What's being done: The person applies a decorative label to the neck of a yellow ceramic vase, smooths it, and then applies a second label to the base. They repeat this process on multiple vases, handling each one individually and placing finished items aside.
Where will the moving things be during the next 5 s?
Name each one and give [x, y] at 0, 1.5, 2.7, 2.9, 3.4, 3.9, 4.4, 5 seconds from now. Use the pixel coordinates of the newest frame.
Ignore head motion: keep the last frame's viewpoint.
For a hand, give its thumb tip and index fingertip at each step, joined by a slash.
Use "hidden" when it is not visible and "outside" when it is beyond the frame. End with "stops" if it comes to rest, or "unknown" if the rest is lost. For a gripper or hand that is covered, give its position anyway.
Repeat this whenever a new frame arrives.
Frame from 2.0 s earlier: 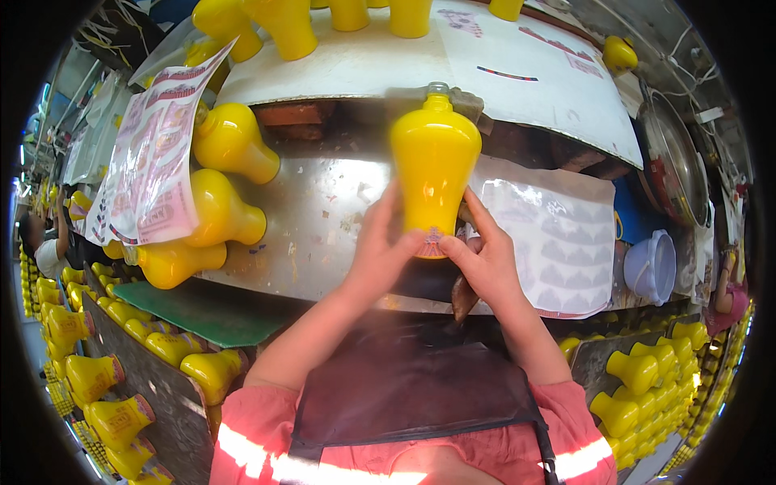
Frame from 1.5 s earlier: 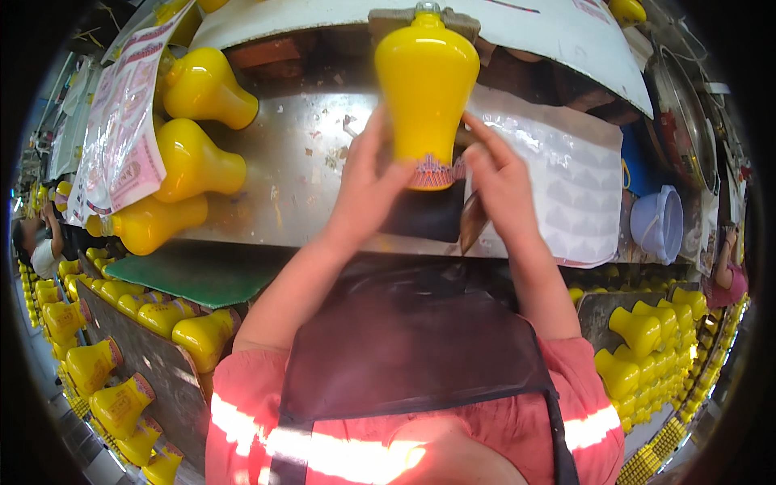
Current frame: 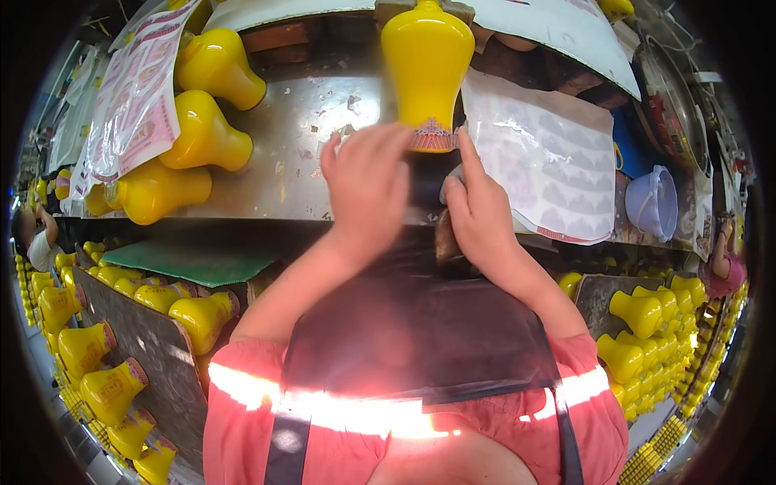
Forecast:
flat brown scraper: [446, 236] [460, 139] [462, 108] [422, 171] [448, 204] [447, 202] [452, 203] [463, 208]
left hand: [399, 168]/[408, 126] [414, 184]/[403, 130] [419, 185]/[402, 128] [419, 184]/[399, 125] [421, 188]/[402, 128] [421, 180]/[395, 123] [425, 160]/[406, 116] [429, 152]/[401, 81]
right hand: [447, 188]/[458, 136] [471, 131]/[478, 110] [478, 123]/[471, 103] [448, 165]/[435, 154] [425, 150]/[465, 82] [431, 145]/[473, 83] [441, 143]/[471, 81] [441, 153]/[470, 81]

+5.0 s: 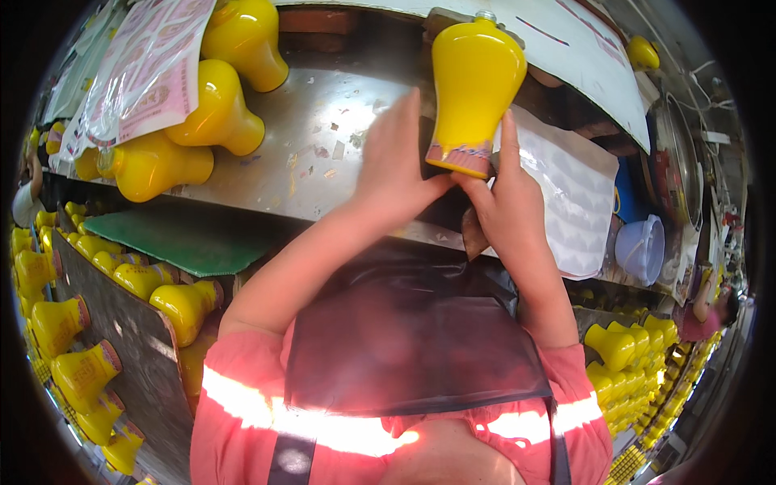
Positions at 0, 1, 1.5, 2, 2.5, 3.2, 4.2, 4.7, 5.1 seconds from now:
left hand: [449, 172]/[437, 97] [438, 148]/[423, 95] [441, 158]/[423, 92] [454, 166]/[426, 89] [451, 177]/[444, 99] [450, 178]/[439, 101] [430, 143]/[422, 87] [439, 148]/[427, 91] [434, 153]/[428, 95]
right hand: [461, 176]/[503, 111] [475, 158]/[475, 142] [461, 163]/[467, 139] [465, 165]/[468, 137] [474, 160]/[468, 138] [480, 154]/[474, 130] [463, 158]/[471, 128] [461, 154]/[470, 127] [469, 156]/[471, 126]

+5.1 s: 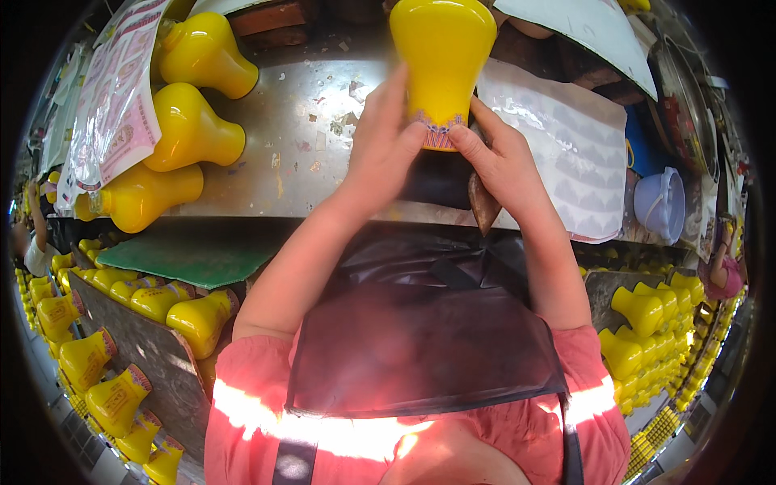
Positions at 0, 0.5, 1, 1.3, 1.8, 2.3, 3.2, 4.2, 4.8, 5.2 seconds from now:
flat brown scraper: [483, 201] [482, 204] [482, 203] [485, 199] [487, 199] [499, 121] [478, 106] [470, 115] [465, 95] [470, 127]
left hand: [418, 128]/[402, 68] [424, 127]/[402, 68] [426, 128]/[404, 69] [427, 127]/[407, 67] [439, 136]/[408, 64] [443, 144]/[409, 64] [447, 134]/[405, 64] [441, 142]/[408, 71] [436, 146]/[402, 73] [439, 149]/[433, 74]
right hand: [455, 125]/[456, 92] [453, 127]/[457, 93] [451, 128]/[454, 96] [456, 125]/[458, 94] [454, 128]/[456, 93] [502, 109]/[503, 89] [485, 113]/[486, 78] [485, 119]/[487, 88] [472, 122]/[472, 89] [473, 135]/[476, 97]

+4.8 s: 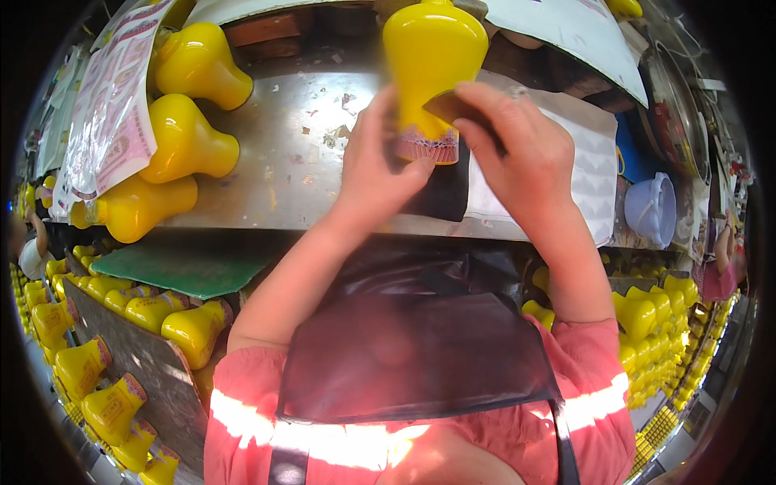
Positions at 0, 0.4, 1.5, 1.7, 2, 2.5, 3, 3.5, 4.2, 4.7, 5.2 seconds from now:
flat brown scraper: [456, 109] [461, 141] [481, 121] [474, 157] [463, 179] [478, 178] [455, 211] [459, 209] [414, 143] [487, 129] [487, 107]
left hand: [427, 159]/[395, 87] [430, 161]/[425, 88] [424, 149]/[398, 82] [423, 160]/[423, 94] [424, 154]/[419, 78] [425, 157]/[412, 79] [426, 143]/[390, 80] [433, 151]/[389, 78] [431, 158]/[397, 78] [434, 156]/[411, 76] [430, 154]/[406, 75]
right hand: [463, 136]/[463, 103] [463, 148]/[467, 111] [468, 130]/[477, 102] [470, 143]/[482, 118] [470, 163]/[473, 147] [482, 157]/[481, 141] [437, 149]/[443, 119] [440, 145]/[441, 117] [435, 149]/[421, 128] [483, 129]/[495, 102] [492, 122]/[493, 107]

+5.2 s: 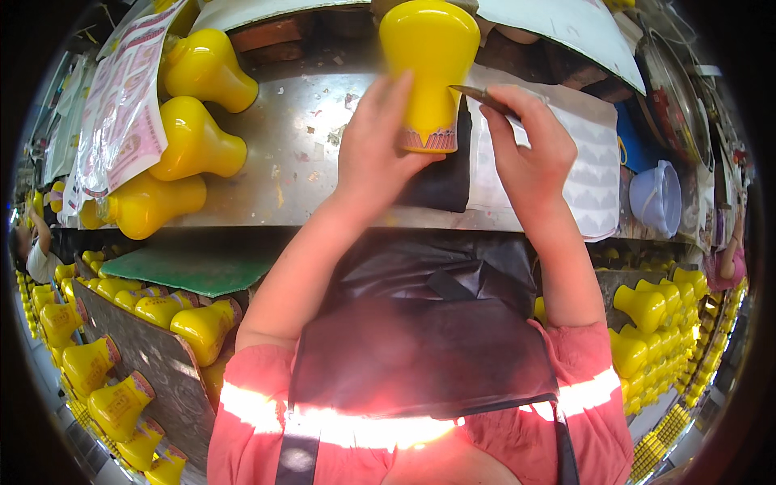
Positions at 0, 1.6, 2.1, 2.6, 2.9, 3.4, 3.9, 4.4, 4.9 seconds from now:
flat brown scraper: [483, 98] [474, 119] [472, 193] [481, 190] [465, 133] [407, 150] [472, 114] [482, 142] [478, 191]
left hand: [431, 148]/[404, 72] [417, 135]/[387, 79] [429, 125]/[395, 75] [404, 122]/[387, 85] [412, 134]/[393, 85] [420, 157]/[404, 91] [433, 147]/[409, 73] [432, 140]/[390, 73] [438, 135]/[398, 71]
right hand: [489, 113]/[488, 98] [486, 107]/[478, 95] [436, 133]/[445, 106] [465, 115]/[455, 101] [480, 121]/[482, 111] [440, 181]/[422, 162] [483, 126]/[487, 99] [486, 119]/[473, 107] [444, 135]/[445, 109]

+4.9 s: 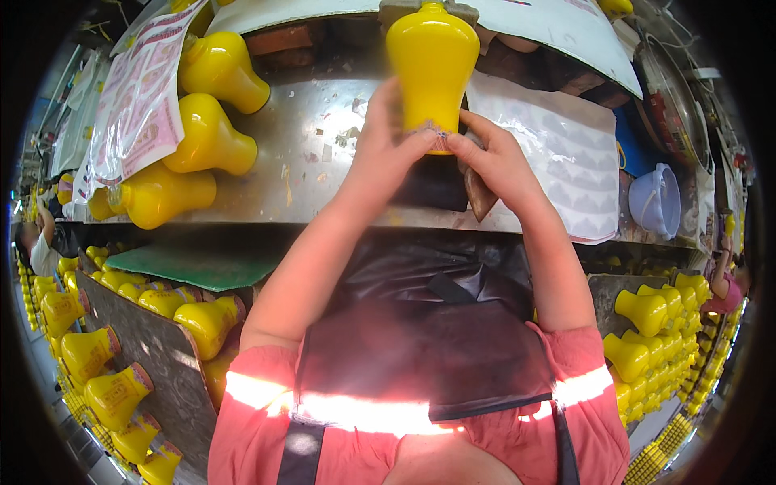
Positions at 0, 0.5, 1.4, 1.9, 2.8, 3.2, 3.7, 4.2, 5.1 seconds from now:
yellow ceramic vase with patterned band: [432, 75] [432, 76] [434, 74] [436, 79] [420, 62] [419, 60] [418, 58] [432, 72] [434, 73]
flat brown scraper: [479, 192] [488, 165] [430, 163] [457, 92] [463, 82] [442, 106] [451, 78] [468, 120] [390, 176]
left hand: [440, 137]/[403, 77] [443, 141]/[397, 76] [432, 155]/[405, 87] [442, 153]/[417, 80] [393, 122]/[391, 67] [365, 116]/[396, 76] [364, 114]/[399, 78] [441, 149]/[396, 75] [388, 132]/[397, 87]
right hand: [447, 138]/[448, 114] [480, 120]/[464, 116] [454, 168]/[450, 159] [468, 107]/[458, 75] [463, 84]/[473, 52] [447, 94]/[463, 62] [453, 81]/[470, 54] [475, 154]/[482, 139] [429, 182]/[404, 158]

